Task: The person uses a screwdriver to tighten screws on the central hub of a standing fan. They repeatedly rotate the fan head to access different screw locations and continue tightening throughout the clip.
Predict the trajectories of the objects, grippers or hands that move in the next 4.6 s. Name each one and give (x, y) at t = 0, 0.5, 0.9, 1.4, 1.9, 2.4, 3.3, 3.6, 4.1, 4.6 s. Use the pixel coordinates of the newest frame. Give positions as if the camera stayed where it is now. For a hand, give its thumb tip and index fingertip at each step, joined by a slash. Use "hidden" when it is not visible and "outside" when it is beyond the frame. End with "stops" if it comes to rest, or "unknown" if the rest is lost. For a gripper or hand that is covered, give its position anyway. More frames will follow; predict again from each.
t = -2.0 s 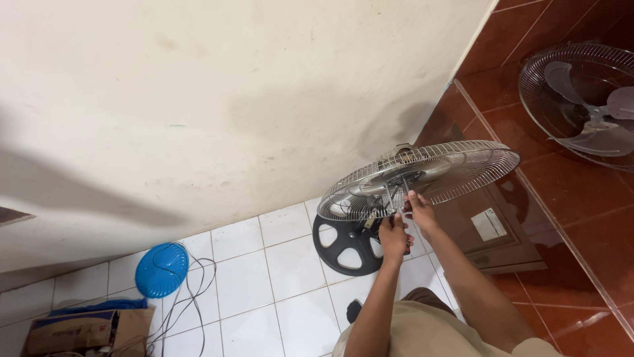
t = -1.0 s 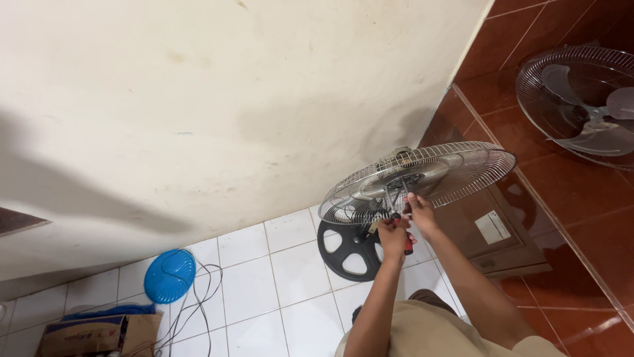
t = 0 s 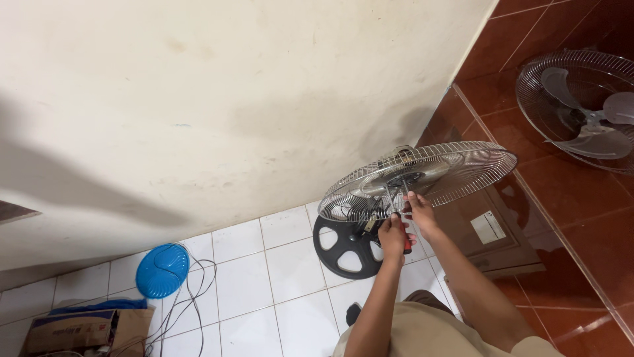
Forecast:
red and black screwdriver: (397, 220) (396, 220) (397, 222) (395, 222) (396, 222) (390, 221) (385, 221) (381, 220) (385, 221) (387, 221)
left hand: (395, 214)/(403, 219) (399, 215)/(396, 220) (407, 218)/(398, 221) (393, 217)/(399, 221) (389, 218)/(400, 224) (392, 217)/(392, 221) (383, 217)/(392, 226) (380, 216)/(387, 225) (385, 217)/(391, 226) (387, 218)/(394, 226)
right hand: (410, 192)/(403, 198) (409, 192)/(403, 200) (411, 193)/(404, 200) (414, 195)/(407, 209) (397, 190)/(388, 201) (392, 186)/(386, 191) stops

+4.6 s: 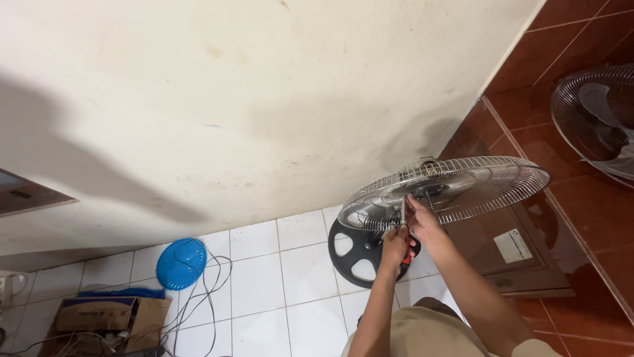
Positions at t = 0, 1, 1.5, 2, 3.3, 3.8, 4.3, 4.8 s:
red and black screwdriver: (404, 229) (404, 228) (403, 228) (403, 229) (413, 236) (413, 234) (436, 231) (464, 231)
left hand: (404, 225)/(410, 234) (403, 224)/(409, 233) (403, 224)/(408, 234) (403, 226)/(407, 236) (417, 226)/(422, 239) (427, 231)/(425, 229) (450, 228)/(450, 228) (477, 226)/(476, 226)
right hand: (409, 192)/(405, 194) (412, 192)/(406, 196) (411, 193)/(408, 194) (410, 194)/(409, 193) (422, 224)/(414, 222) (432, 230)/(427, 227) (453, 228)/(445, 225) (478, 227)/(468, 224)

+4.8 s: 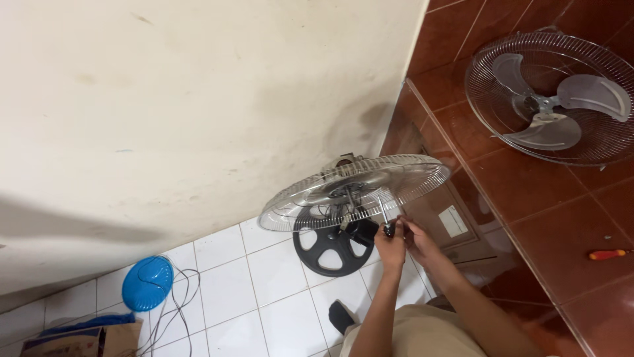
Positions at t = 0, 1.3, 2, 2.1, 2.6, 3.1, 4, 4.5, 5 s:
red and black screwdriver: (388, 227) (545, 261) (536, 255) (537, 255) (537, 254) (535, 254) (520, 243) (511, 238) (517, 236)
left hand: (399, 221)/(399, 221) (558, 265)/(552, 261) (549, 258)/(547, 256) (551, 259)/(548, 258) (551, 258)/(548, 256) (550, 261)/(545, 248) (534, 249)/(531, 240) (523, 243)/(521, 233) (529, 241)/(527, 231)
right hand: (406, 220)/(398, 218) (572, 262)/(575, 260) (564, 255)/(568, 252) (560, 254)/(563, 252) (557, 251)/(561, 248) (564, 255)/(573, 247) (541, 241)/(539, 236) (526, 232)/(524, 227) (534, 234)/(533, 225)

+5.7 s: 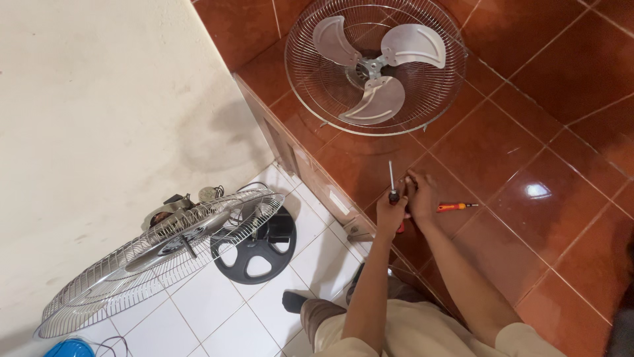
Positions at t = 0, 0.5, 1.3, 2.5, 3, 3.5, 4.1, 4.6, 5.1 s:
red and black screwdriver: (393, 196) (388, 203) (269, 249) (246, 249) (245, 248) (248, 245) (246, 249) (251, 244) (254, 242)
left hand: (406, 197)/(401, 186) (399, 205)/(397, 196) (268, 248)/(278, 250) (241, 252)/(246, 245) (238, 250)/(244, 243) (240, 247)/(246, 241) (237, 243)/(241, 237) (243, 235)/(246, 232) (234, 220)/(241, 217)
right hand: (408, 179)/(410, 171) (411, 186)/(423, 173) (293, 253)/(287, 250) (250, 256)/(248, 262) (250, 256)/(248, 262) (253, 253)/(255, 259) (249, 249)/(247, 259) (255, 242)/(256, 258) (259, 241)/(258, 252)

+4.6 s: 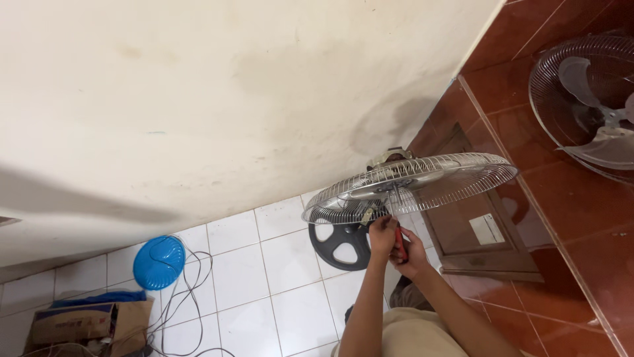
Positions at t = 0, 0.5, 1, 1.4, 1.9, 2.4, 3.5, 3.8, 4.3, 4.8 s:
red and black screwdriver: (396, 227) (402, 227) (403, 227) (399, 224) (401, 224) (402, 223) (406, 218) (407, 218) (405, 218) (401, 221)
left hand: (394, 217)/(391, 216) (387, 200)/(390, 201) (364, 204)/(352, 207) (337, 205)/(316, 216) (332, 211)/(307, 219) (340, 210)/(311, 226) (369, 202)/(357, 203) (354, 207)/(332, 219) (403, 213)/(400, 213) (405, 212)/(399, 214)
right hand: (403, 228)/(399, 241) (407, 228)/(404, 238) (409, 227)/(401, 237) (406, 225)/(395, 234) (408, 225)/(395, 231) (409, 224)/(398, 231) (412, 218)/(404, 227) (411, 217)/(404, 227) (407, 220)/(405, 224) (411, 225)/(405, 231)

